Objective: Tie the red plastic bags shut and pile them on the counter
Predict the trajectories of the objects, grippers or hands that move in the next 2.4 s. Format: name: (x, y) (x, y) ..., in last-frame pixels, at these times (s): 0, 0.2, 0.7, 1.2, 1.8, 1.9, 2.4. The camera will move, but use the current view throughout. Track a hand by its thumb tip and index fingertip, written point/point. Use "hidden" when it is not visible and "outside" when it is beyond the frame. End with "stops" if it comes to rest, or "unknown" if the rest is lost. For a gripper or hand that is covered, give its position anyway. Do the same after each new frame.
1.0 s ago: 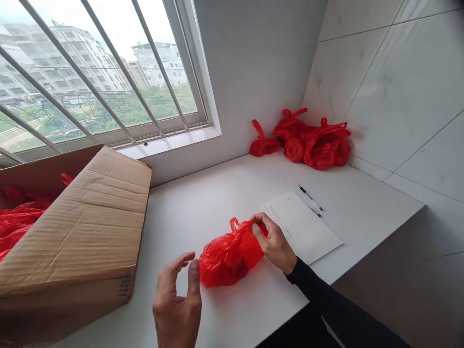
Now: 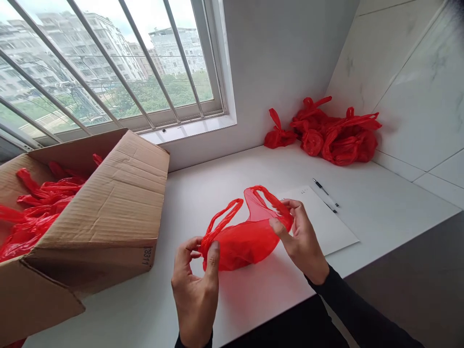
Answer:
red plastic bag: (243, 242) (233, 244) (236, 251) (227, 259) (233, 268) (236, 267) (233, 275)
left hand: (213, 245)/(205, 243) (211, 248)/(203, 245) (183, 289)/(189, 278) (213, 276)/(192, 296) (210, 299)/(218, 297) (225, 297)/(223, 302) (217, 266)/(213, 271)
right hand: (276, 220)/(279, 212) (262, 242)/(257, 231) (295, 197)/(293, 200) (252, 272)/(239, 277) (250, 262)/(251, 264) (253, 268)/(255, 274) (254, 261)/(254, 269)

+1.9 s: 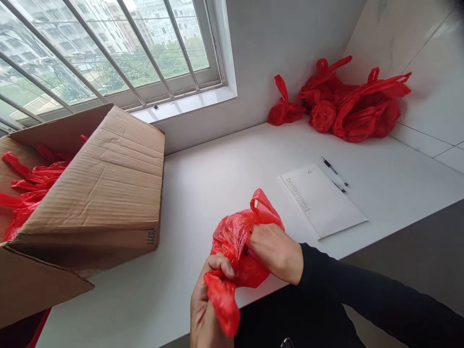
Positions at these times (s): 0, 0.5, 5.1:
red plastic bag: (238, 247) (235, 255) (219, 261)
left hand: (226, 279)/(225, 281) (217, 247)/(213, 252) (258, 246)/(246, 283)
right hand: (254, 247)/(257, 253) (256, 240)/(255, 247) (239, 245)/(208, 207)

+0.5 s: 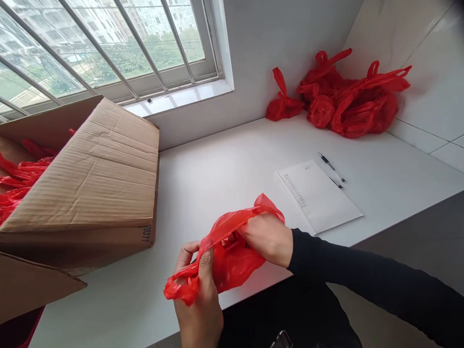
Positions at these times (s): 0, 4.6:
red plastic bag: (231, 251) (212, 259)
left hand: (212, 244)/(208, 249) (252, 244)/(240, 282)
right hand: (252, 237)/(252, 244) (232, 243)/(199, 203)

